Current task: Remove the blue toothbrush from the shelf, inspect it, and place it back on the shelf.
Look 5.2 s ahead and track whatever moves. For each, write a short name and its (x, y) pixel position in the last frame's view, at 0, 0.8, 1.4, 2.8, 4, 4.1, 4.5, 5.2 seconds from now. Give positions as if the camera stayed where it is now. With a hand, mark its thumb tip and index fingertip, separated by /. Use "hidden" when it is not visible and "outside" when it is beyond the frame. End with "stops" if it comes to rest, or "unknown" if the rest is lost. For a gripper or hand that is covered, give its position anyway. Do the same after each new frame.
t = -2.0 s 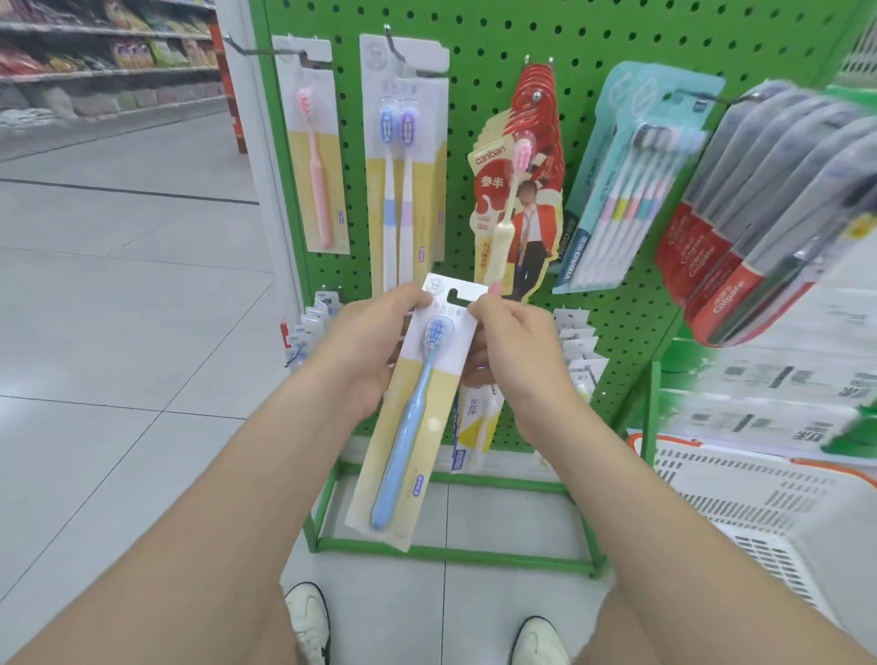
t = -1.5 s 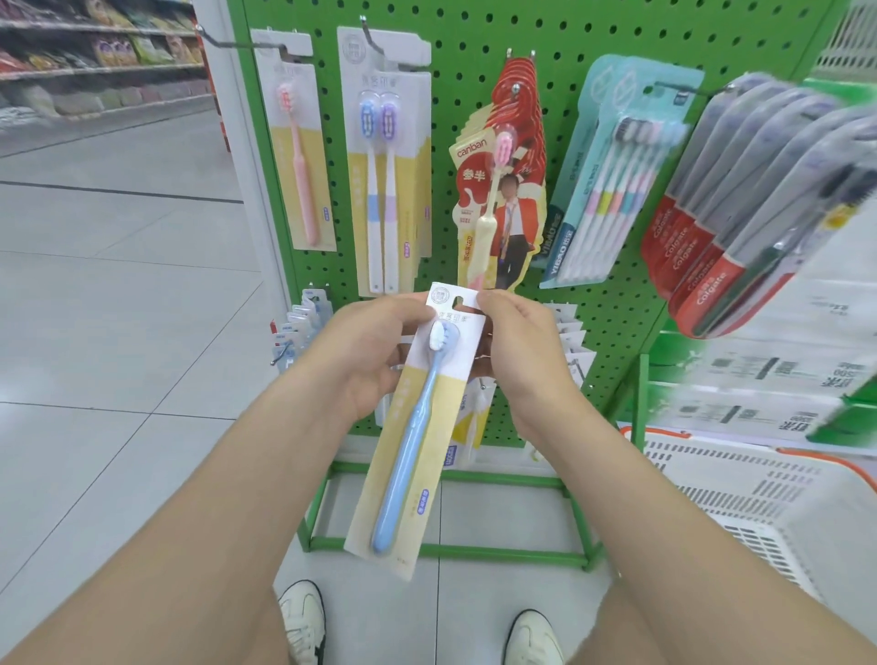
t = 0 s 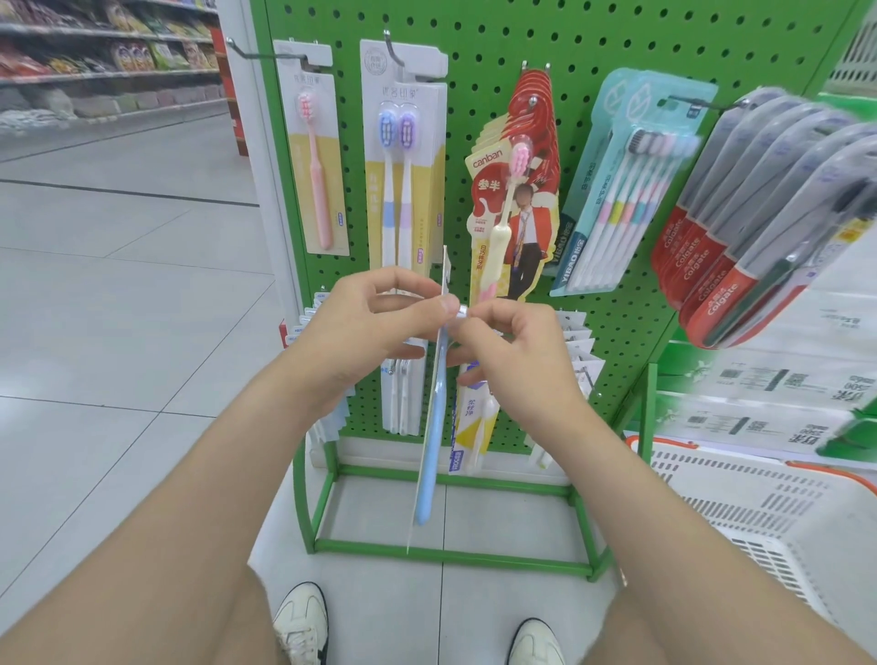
blue toothbrush pack: (434, 398) (407, 315) (390, 300) (413, 329) (413, 394) (416, 392) (428, 352) (448, 361)
left hand: (450, 302)/(442, 298) (338, 229)/(345, 277) (356, 287)/(323, 291) (412, 268)/(399, 300) (460, 320)/(463, 320) (474, 336)/(460, 293) (472, 332)/(494, 319) (452, 287)/(464, 307)
right hand: (457, 323)/(450, 340) (450, 339)/(431, 354) (478, 302)/(432, 339) (433, 349)/(435, 345) (511, 288)/(490, 318) (514, 286)/(492, 318) (545, 264)/(511, 303) (503, 283)/(494, 307)

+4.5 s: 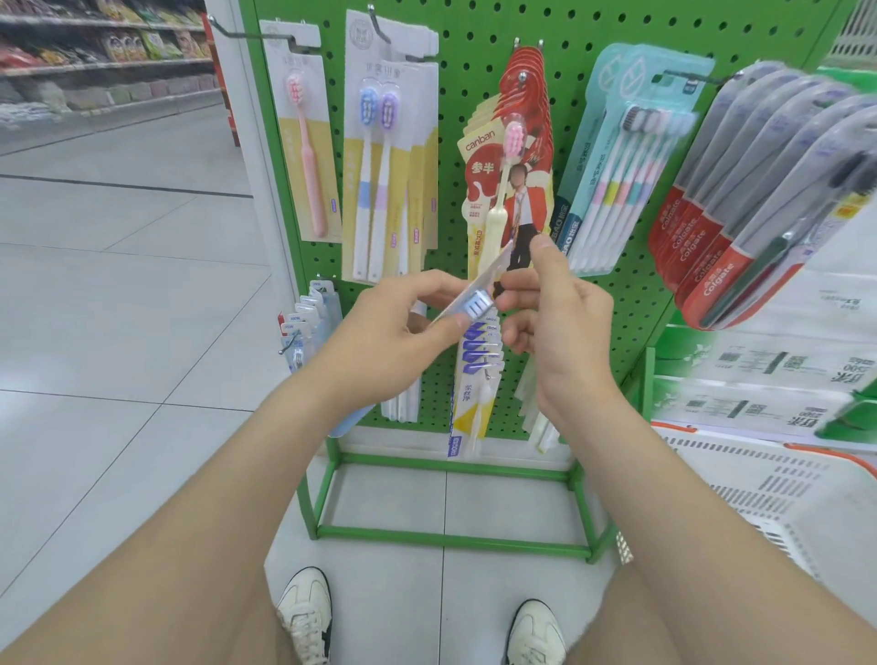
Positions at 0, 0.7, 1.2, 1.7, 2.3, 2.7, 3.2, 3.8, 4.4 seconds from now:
blue toothbrush pack: (421, 336) (441, 344) (425, 327) (423, 329) (350, 264) (304, 205) (249, 176) (276, 171) (263, 161)
left hand: (464, 315)/(486, 301) (444, 270)/(457, 290) (424, 247)/(404, 209) (388, 235)/(388, 236) (305, 208)/(270, 190) (268, 222)/(273, 171) (223, 209)/(211, 160) (251, 216)/(239, 167) (166, 103)/(173, 70)
right hand: (537, 245)/(504, 286) (495, 265)/(487, 290) (448, 308)/(457, 325) (434, 297)/(450, 332) (416, 340)/(387, 289) (356, 268)/(344, 247) (290, 245)/(284, 217) (305, 236)/(301, 226) (279, 160)/(261, 119)

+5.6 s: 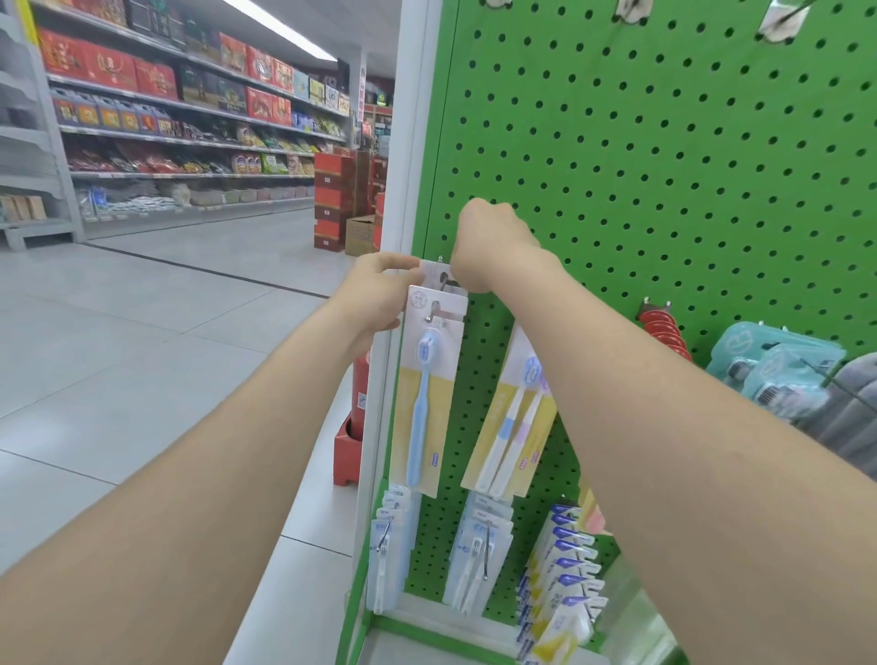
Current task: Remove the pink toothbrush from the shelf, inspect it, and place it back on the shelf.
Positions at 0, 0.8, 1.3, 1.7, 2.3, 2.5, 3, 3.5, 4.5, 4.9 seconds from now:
pink toothbrush pack: (440, 277) (341, 382) (415, 631) (469, 634) outside outside outside outside outside outside
left hand: (419, 271)/(427, 269) (316, 304)/(327, 314) (392, 477)/(411, 479) (453, 518)/(475, 514) (500, 570)/(513, 570) (508, 565)/(515, 564) (493, 538)/(491, 547) (518, 614)/(492, 578) (490, 524)/(476, 536) (481, 522)/(472, 530)
right hand: (486, 258)/(472, 250) (420, 298)/(411, 304) (443, 530)/(443, 566) (489, 533)/(517, 588) (573, 536)/(539, 571) (564, 527)/(536, 557) (539, 545)/(521, 549) (509, 578)/(508, 579) (498, 633)/outside (501, 642)/outside

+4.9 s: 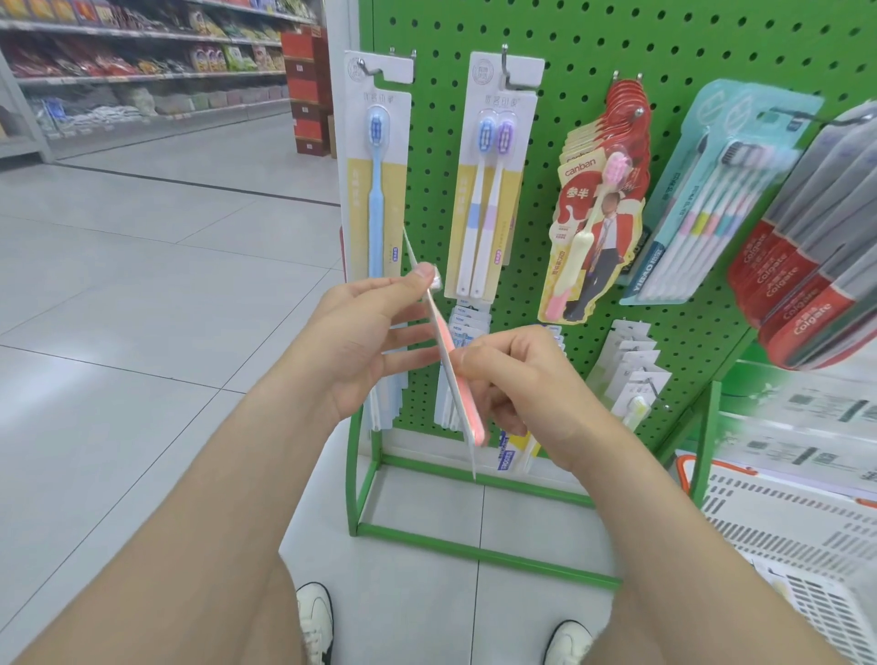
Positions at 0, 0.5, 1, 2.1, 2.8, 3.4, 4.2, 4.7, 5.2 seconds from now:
pink toothbrush pack: (447, 351) (436, 356) (429, 351) (432, 387) (426, 430) (454, 413) (425, 354) (433, 365) (427, 379)
left hand: (432, 271)/(432, 299) (436, 276)/(431, 302) (422, 310)/(390, 286) (437, 286)/(446, 307) (458, 328)/(471, 339) (429, 292)/(432, 309) (389, 282)/(375, 266) (434, 276)/(383, 288) (403, 268)/(393, 290)
right hand: (451, 361)/(475, 401) (433, 352)/(433, 398) (451, 440)/(425, 403) (472, 335)/(461, 335) (508, 308)/(479, 346) (458, 353)/(449, 356) (431, 376)/(427, 380) (448, 370)/(407, 406) (443, 401)/(426, 410)

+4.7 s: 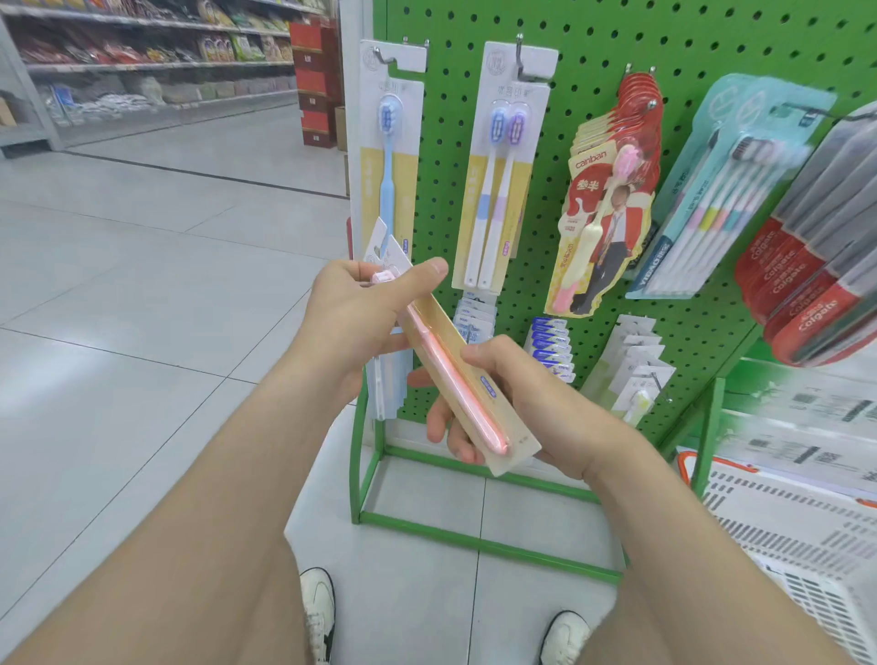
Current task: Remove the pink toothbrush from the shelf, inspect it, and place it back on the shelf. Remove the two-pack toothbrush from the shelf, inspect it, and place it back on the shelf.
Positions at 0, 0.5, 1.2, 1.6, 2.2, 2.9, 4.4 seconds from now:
pink toothbrush pack: (441, 352) (434, 366) (455, 364) (423, 333) (312, 139) (358, 122) (406, 134)
left hand: (444, 265)/(392, 276) (413, 256)/(403, 279) (417, 269)/(439, 267) (398, 215)/(418, 204) outside (345, 41)/(370, 30) (370, 123)/(396, 70)
right hand: (456, 357)/(415, 392) (450, 388)/(433, 397) (465, 322)/(461, 366) (453, 303)/(439, 326) (450, 16)/(432, 4) (434, 39)/(414, 37) (446, 34)/(428, 18)

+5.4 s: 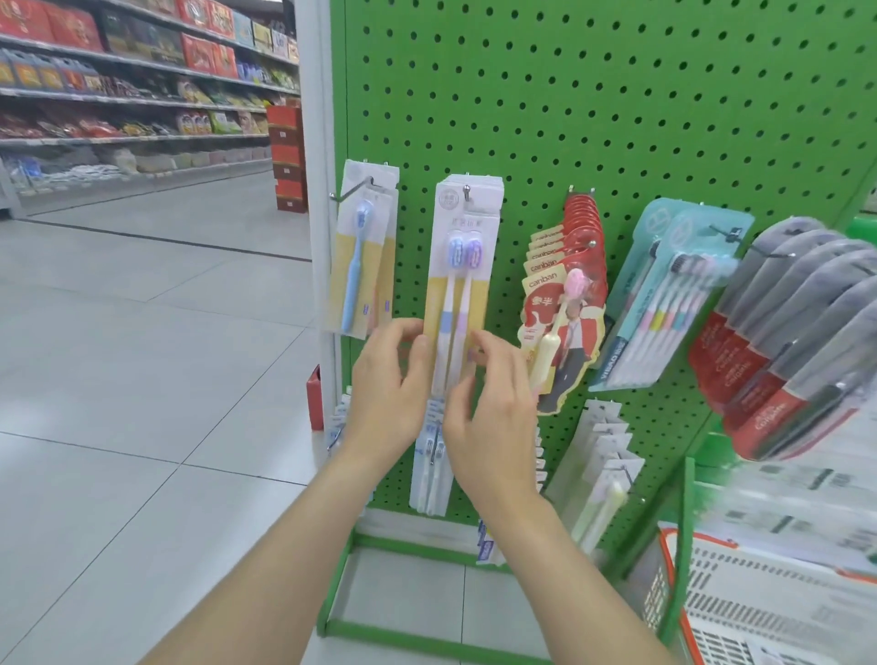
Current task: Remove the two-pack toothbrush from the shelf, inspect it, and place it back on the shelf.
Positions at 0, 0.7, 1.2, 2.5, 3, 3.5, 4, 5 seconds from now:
two-pack of toothbrushes: (458, 295) (461, 302) (452, 356) (486, 433) (478, 448) (468, 454) (468, 485) (486, 486)
left hand: (421, 334)/(435, 332) (432, 345)/(468, 349) (438, 332)/(473, 338) (493, 431)/(498, 416) (489, 401)/(489, 394) (477, 392)/(487, 372) (459, 379)/(498, 395) (494, 387)/(511, 395)
right hand: (470, 375)/(472, 330) (492, 355)/(494, 320) (501, 379)/(486, 363) (514, 433)/(510, 424) (452, 475)/(475, 415) (467, 468)/(451, 452) (495, 407)/(505, 412) (545, 373)/(522, 402)

